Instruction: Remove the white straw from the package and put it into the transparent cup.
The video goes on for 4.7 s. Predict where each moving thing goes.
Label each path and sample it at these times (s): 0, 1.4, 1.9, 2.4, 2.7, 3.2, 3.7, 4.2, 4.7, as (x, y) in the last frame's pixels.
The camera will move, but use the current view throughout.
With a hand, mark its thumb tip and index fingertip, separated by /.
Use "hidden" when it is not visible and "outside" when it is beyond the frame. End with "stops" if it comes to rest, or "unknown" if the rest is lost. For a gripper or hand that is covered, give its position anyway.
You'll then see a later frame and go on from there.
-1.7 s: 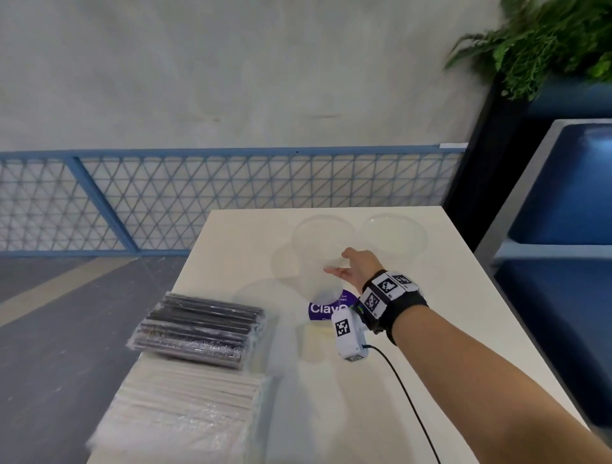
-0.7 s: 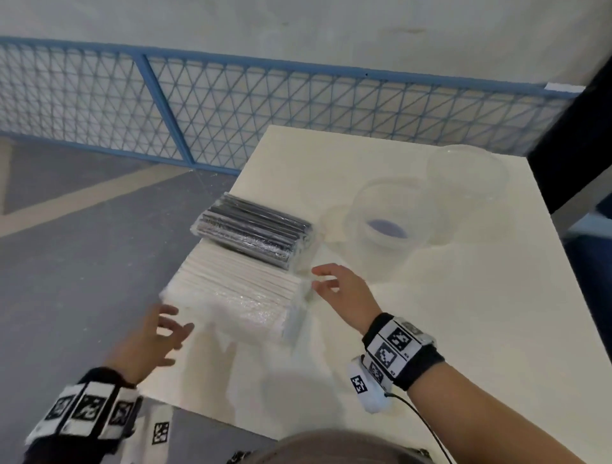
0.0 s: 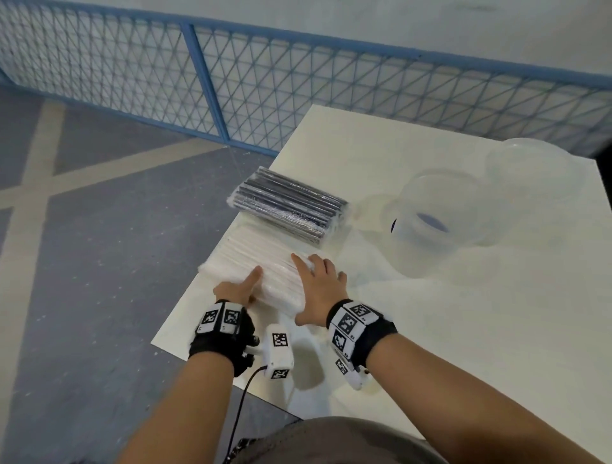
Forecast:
clear plastic package of white straws: (260, 268) (396, 278) (401, 280) (414, 271) (394, 249) (378, 241) (387, 245) stops
left hand: (265, 260)/(248, 286) (401, 288)/(395, 249) (418, 284)/(408, 249) (406, 293)/(404, 244) (397, 277)/(380, 221) (384, 281)/(370, 223) (397, 293)/(387, 228) (396, 293)/(389, 241) (390, 272)/(381, 238)
right hand: (295, 321)/(295, 255) (424, 282)/(472, 230) (454, 251)/(444, 253) (545, 160)/(543, 168) (465, 187)/(457, 188) (393, 250)/(385, 205) (397, 258)/(389, 216) (386, 261)/(389, 238) (419, 206)/(417, 186)

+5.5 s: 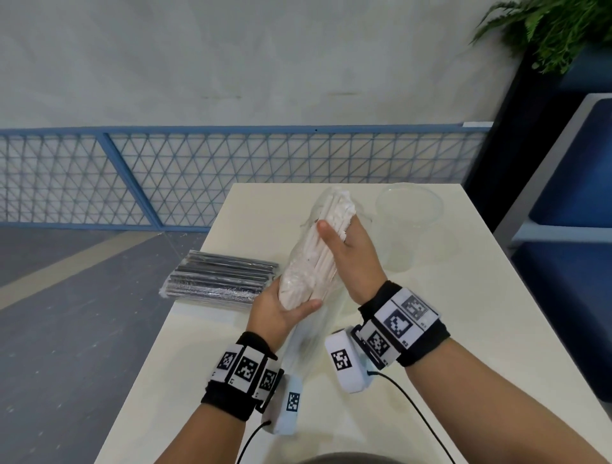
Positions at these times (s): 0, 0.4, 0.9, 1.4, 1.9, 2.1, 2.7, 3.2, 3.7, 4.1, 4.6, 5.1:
clear plastic package of white straws: (306, 292) (307, 293) (302, 291) (299, 288) (297, 287) (295, 285) (297, 285) (297, 283) (288, 281) (286, 281) (298, 277) (296, 280)
bunch of white straws: (325, 239) (327, 229) (322, 222) (331, 201) (335, 201) (348, 187) (374, 164) (379, 167) (419, 168) (463, 130) (389, 194) (386, 230)
left hand: (321, 300)/(303, 277) (320, 299)/(304, 277) (320, 289)/(301, 267) (306, 282)/(293, 263) (306, 285)/(294, 265) (305, 283)/(294, 264) (305, 280)/(295, 266) (304, 279)/(295, 268) (283, 266)/(271, 256) (272, 264)/(262, 253) (289, 264)/(280, 251) (286, 269)/(283, 258)
right hand: (320, 217)/(321, 210) (311, 235)/(316, 223) (303, 245)/(314, 224) (306, 226)/(320, 208) (299, 228)/(305, 219) (313, 206)/(310, 208) (323, 191)/(328, 187) (327, 197)/(326, 196) (375, 174)/(376, 178) (409, 149)/(406, 158) (354, 204)/(366, 195) (317, 221)/(320, 212)

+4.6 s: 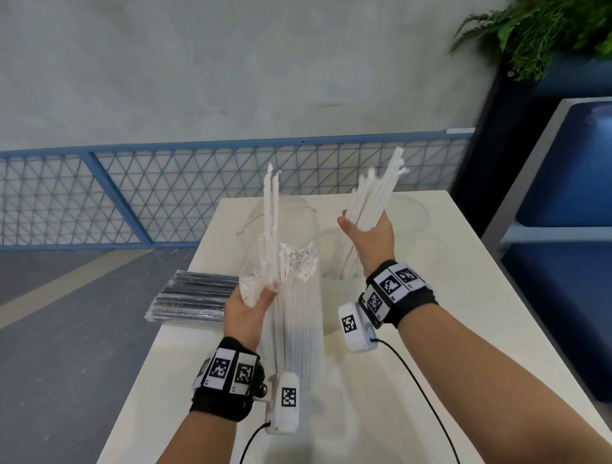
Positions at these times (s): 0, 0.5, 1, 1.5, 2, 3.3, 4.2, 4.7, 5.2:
clear plastic package of white straws: (285, 297) (283, 300) (272, 302) (274, 299) (276, 303) (281, 294) (277, 294) (279, 294) (281, 291)
bunch of white straws: (368, 212) (358, 260) (358, 260) (358, 260) (358, 260) (358, 260) hidden hidden hidden
bunch of white straws: hidden hidden hidden hidden hidden (314, 270) (387, 224) (367, 233) (349, 245)
left hand: (275, 283)/(266, 270) (272, 289)/(269, 278) (295, 325)/(262, 277) (296, 317)/(269, 283) (295, 322)/(271, 280) (304, 316)/(277, 278) (285, 304)/(263, 279) (285, 303)/(263, 279) (293, 303)/(267, 276)
right hand: (339, 219)/(351, 209) (300, 241)/(303, 231) (299, 282)/(299, 266) (304, 273)/(298, 248) (282, 303)/(293, 260) (289, 269)/(301, 246) (393, 196)/(393, 197) (356, 214)/(362, 213) (338, 240)/(356, 221)

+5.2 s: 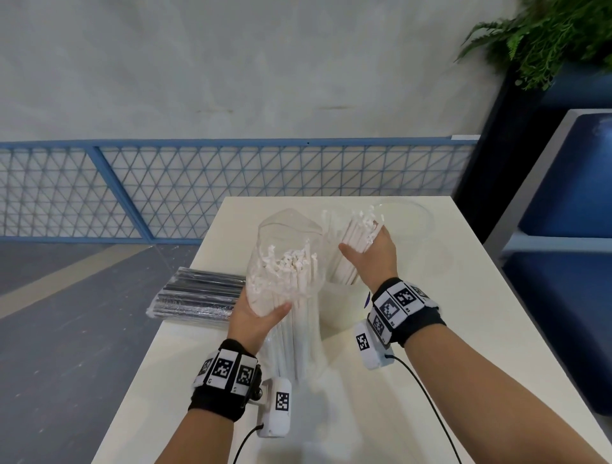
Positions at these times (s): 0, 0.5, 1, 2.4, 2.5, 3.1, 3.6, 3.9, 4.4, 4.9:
bunch of white straws: hidden hidden hidden (343, 256) (336, 263) (369, 228) (405, 218) (406, 200) (354, 250) hidden
left hand: (296, 304)/(271, 277) (292, 306)/(273, 279) (296, 308)/(281, 276) (305, 311)/(286, 282) (313, 313)/(292, 282) (298, 310)/(282, 283) (294, 305)/(277, 281) stops
right hand: (343, 243)/(361, 225) (336, 217)/(359, 191) (294, 279)/(303, 249) (323, 235)/(331, 218) (315, 252)/(318, 235) (364, 196)/(368, 197) (394, 198)/(399, 199) (377, 197)/(383, 195) (352, 220)/(342, 217) (339, 234)/(333, 216)

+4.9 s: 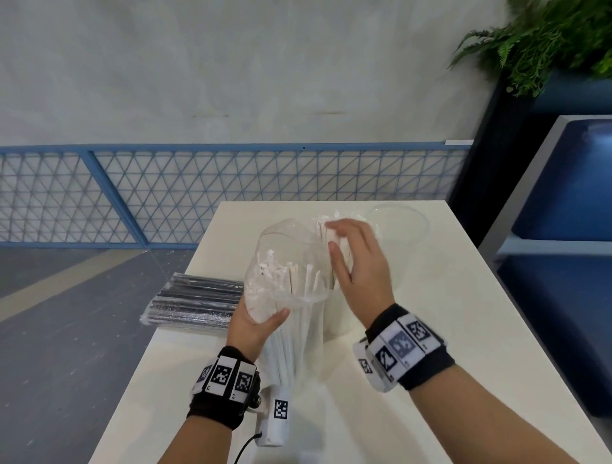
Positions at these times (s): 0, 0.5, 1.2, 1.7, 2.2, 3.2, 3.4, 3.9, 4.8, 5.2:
clear plastic package of white straws: (287, 297) (279, 309) (281, 306) (283, 301) (284, 298) (280, 300) (280, 302) (282, 301) (278, 313) (282, 321)
bunch of white straws: hidden hidden (311, 301) (333, 266) (350, 258) (353, 239) (353, 250) hidden hidden hidden
left hand: (292, 311)/(272, 285) (294, 330)/(279, 294) (299, 325)/(284, 297) (294, 324)/(280, 303) (296, 318)/(280, 300) (285, 310)/(275, 298) (285, 311)/(275, 301) (283, 315)/(274, 305) (299, 341)/(285, 304) (305, 354)/(299, 313)
right hand: (335, 240)/(328, 222) (284, 313)/(285, 280) (290, 298)/(293, 276) (324, 233)/(322, 239) (344, 233)/(345, 234) (334, 231)/(354, 206) (346, 217)/(362, 176) (340, 231)/(330, 216) (269, 321)/(278, 291) (276, 320)/(281, 297)

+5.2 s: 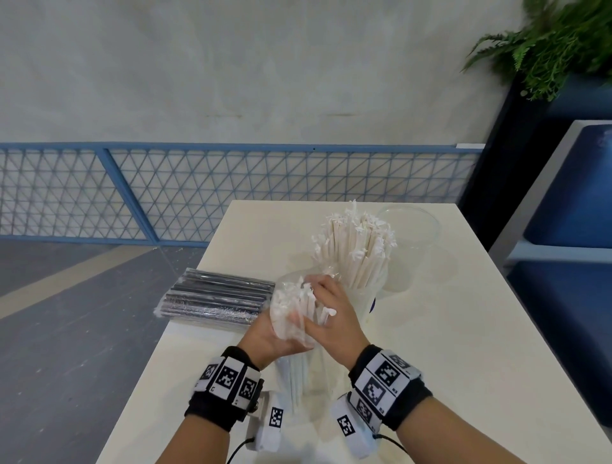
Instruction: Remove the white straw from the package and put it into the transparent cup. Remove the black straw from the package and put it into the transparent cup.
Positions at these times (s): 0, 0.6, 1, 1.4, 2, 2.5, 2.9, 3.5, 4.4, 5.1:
clear plastic package of white straws: (295, 316) (305, 326) (307, 334) (309, 322) (314, 305) (278, 286) (258, 292) (246, 310) (275, 340) (268, 384)
bunch of white straws: (301, 311) (315, 311) (318, 314) (334, 293) (356, 261) (350, 228) (337, 242) (336, 233) stops
left hand: (317, 349)/(310, 309) (321, 335)/(313, 315) (324, 356)/(318, 312) (325, 357)/(321, 330) (327, 348)/(317, 318) (295, 322)/(288, 317) (283, 319)/(277, 316) (262, 318)/(265, 316) (255, 340)/(190, 331) (202, 356)/(208, 361)
right hand: (289, 314)/(294, 292) (302, 303)/(304, 291) (294, 311)/(300, 297) (322, 260)/(330, 254) (335, 243)/(340, 242) (324, 229)/(333, 219) (317, 251)/(333, 233) (315, 252)/(336, 232) (333, 339)/(333, 329) (300, 390)/(304, 333)

